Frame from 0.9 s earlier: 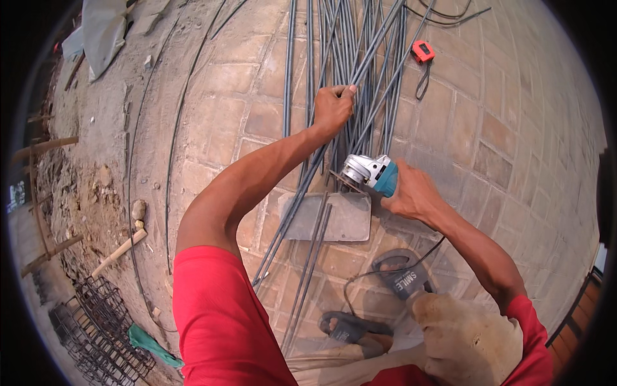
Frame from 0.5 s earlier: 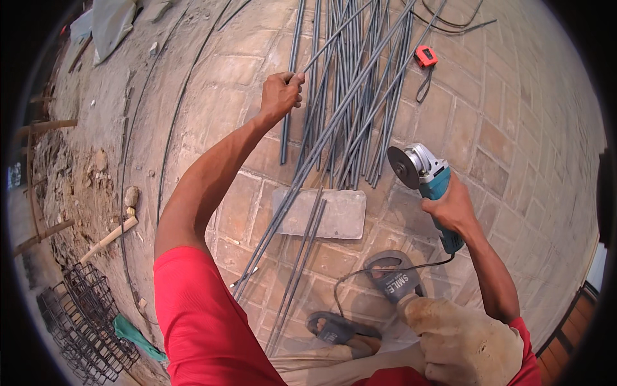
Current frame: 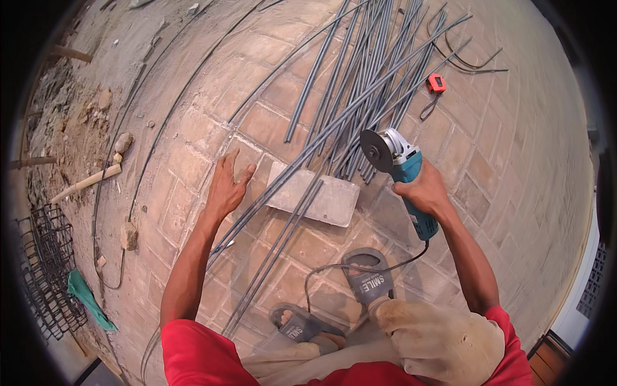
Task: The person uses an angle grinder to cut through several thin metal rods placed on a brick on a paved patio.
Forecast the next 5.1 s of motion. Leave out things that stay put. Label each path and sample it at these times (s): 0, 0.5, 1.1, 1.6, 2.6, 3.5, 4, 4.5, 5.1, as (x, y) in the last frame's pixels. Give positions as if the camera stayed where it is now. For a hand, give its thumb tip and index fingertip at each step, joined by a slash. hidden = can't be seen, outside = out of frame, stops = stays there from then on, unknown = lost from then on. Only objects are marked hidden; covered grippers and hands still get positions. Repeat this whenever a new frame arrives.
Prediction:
teal angle grinder: (405, 171) (370, 149) (366, 142) (367, 144) (370, 144) (369, 124) (361, 129) stops
pair of long bent metal rods: (231, 234) (219, 247) (221, 246) stops
left hand: (250, 165)/(235, 151) (254, 209)/(244, 217) (256, 208)/(246, 214) (258, 208)/(247, 213) (259, 207)/(250, 210) (268, 201)/(258, 204) (258, 205)/(248, 210) stops
right hand: (398, 186)/(406, 164) (365, 167)/(378, 142) (363, 162)/(374, 135) (361, 162)/(373, 135) (365, 161)/(374, 135) (369, 132)/(375, 124) (358, 149)/(365, 129) (361, 152)/(368, 129) (363, 151)/(370, 130)

